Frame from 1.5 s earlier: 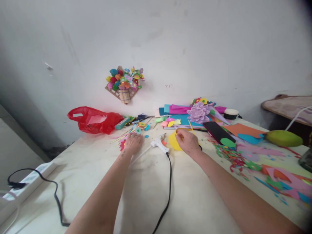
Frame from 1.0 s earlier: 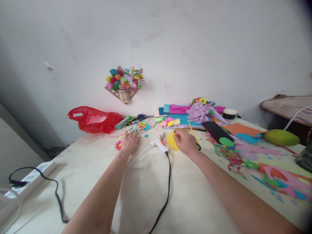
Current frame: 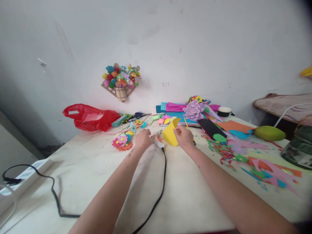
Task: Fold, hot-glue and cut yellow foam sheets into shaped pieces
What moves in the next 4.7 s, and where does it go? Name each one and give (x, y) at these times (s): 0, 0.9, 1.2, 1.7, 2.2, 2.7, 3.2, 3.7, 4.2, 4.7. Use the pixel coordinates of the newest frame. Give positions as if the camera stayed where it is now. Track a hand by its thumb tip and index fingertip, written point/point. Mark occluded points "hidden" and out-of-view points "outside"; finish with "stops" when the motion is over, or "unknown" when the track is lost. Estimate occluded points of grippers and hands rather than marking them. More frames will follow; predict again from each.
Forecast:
yellow foam sheet: (171, 133) (175, 132) (181, 129) (178, 132) (169, 141) (164, 142) (168, 143) stops
white hot glue gun: (156, 140) (154, 138) (153, 136) (143, 135) (141, 136) (141, 139) stops
left hand: (155, 135)/(150, 135) (151, 145)/(152, 143) (157, 145)/(157, 146) (146, 142)/(148, 142) (152, 139)/(152, 139) (173, 151)/(170, 143) (169, 150)/(167, 146) (168, 148)/(166, 148) stops
right hand: (175, 130)/(175, 130) (183, 130)/(184, 133) (189, 125)/(189, 128) (186, 125)/(185, 126) (177, 143)/(175, 144) (181, 148)/(178, 148) (182, 150)/(182, 150) (176, 148)/(176, 148) (175, 148)/(177, 148) (173, 148)/(177, 149)

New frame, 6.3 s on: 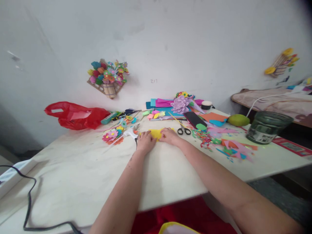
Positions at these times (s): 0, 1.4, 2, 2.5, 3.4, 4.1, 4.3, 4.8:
right hand: (159, 140)/(163, 140) (160, 140)/(162, 140) (162, 140)/(164, 140) (163, 140)/(166, 140) (169, 139)/(171, 138) (173, 130)/(171, 128) (173, 132)/(172, 132) (162, 138)/(162, 130)

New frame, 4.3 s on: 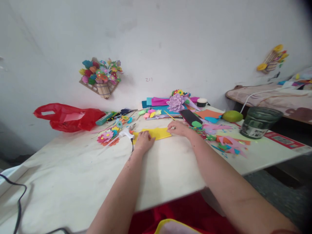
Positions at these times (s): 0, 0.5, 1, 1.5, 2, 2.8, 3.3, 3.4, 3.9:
left hand: (154, 138)/(151, 139) (153, 138)/(151, 139) (153, 138)/(151, 138) (152, 138)/(150, 136) (151, 138)/(149, 135) (151, 138)/(149, 135) (151, 138)/(150, 136) (150, 137)/(150, 135) (149, 134)/(148, 135)
right hand: (169, 130)/(168, 130) (158, 137)/(158, 129) (160, 136)/(159, 130) (157, 136)/(154, 129) (161, 138)/(158, 132) (155, 140)/(155, 138) (155, 139)/(156, 138) (155, 139)/(157, 138) (166, 137)/(167, 137)

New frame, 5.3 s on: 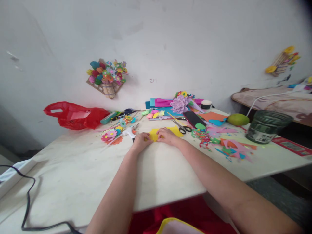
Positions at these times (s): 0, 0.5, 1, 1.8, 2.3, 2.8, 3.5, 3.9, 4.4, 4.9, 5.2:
left hand: (152, 141)/(150, 142) (150, 140)/(149, 142) (149, 140)/(147, 142) (147, 141)/(145, 139) (146, 141)/(144, 134) (153, 137)/(152, 130) (150, 139)/(147, 133) (144, 141)/(143, 133) (153, 139)/(149, 132) stops
right hand: (158, 140)/(159, 140) (156, 140)/(159, 140) (155, 140)/(159, 140) (155, 140)/(158, 136) (156, 140)/(156, 135) (156, 139)/(156, 134) (156, 139)/(156, 135) (156, 139)/(156, 135) (156, 139)/(157, 134) (162, 137)/(162, 132) (164, 133)/(164, 133)

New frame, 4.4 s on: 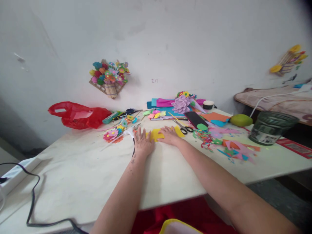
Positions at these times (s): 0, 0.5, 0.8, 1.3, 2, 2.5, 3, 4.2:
left hand: (154, 139)/(151, 132) (153, 139)/(150, 133) (152, 139)/(150, 133) (156, 138)/(152, 132) (152, 140)/(150, 134) (145, 142)/(147, 135) (144, 140)/(147, 134) (158, 140)/(159, 141)
right hand: (157, 139)/(158, 134) (164, 137)/(164, 132) (166, 133)/(165, 133) (163, 138)/(163, 133) (160, 139)/(161, 131) (165, 135)/(164, 132) (166, 138)/(167, 138) (165, 137)/(167, 139)

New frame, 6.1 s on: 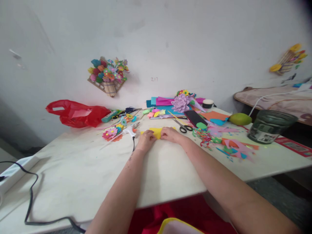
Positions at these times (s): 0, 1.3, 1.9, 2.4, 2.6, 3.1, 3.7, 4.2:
left hand: (155, 139)/(155, 140) (154, 137)/(154, 139) (154, 137)/(153, 139) (150, 138)/(149, 139) (149, 138)/(148, 140) (148, 138)/(147, 140) (146, 139)/(143, 138) (141, 137)/(137, 128)
right hand: (161, 138)/(161, 138) (160, 137)/(163, 137) (157, 137)/(162, 139) (155, 138)/(162, 138) stops

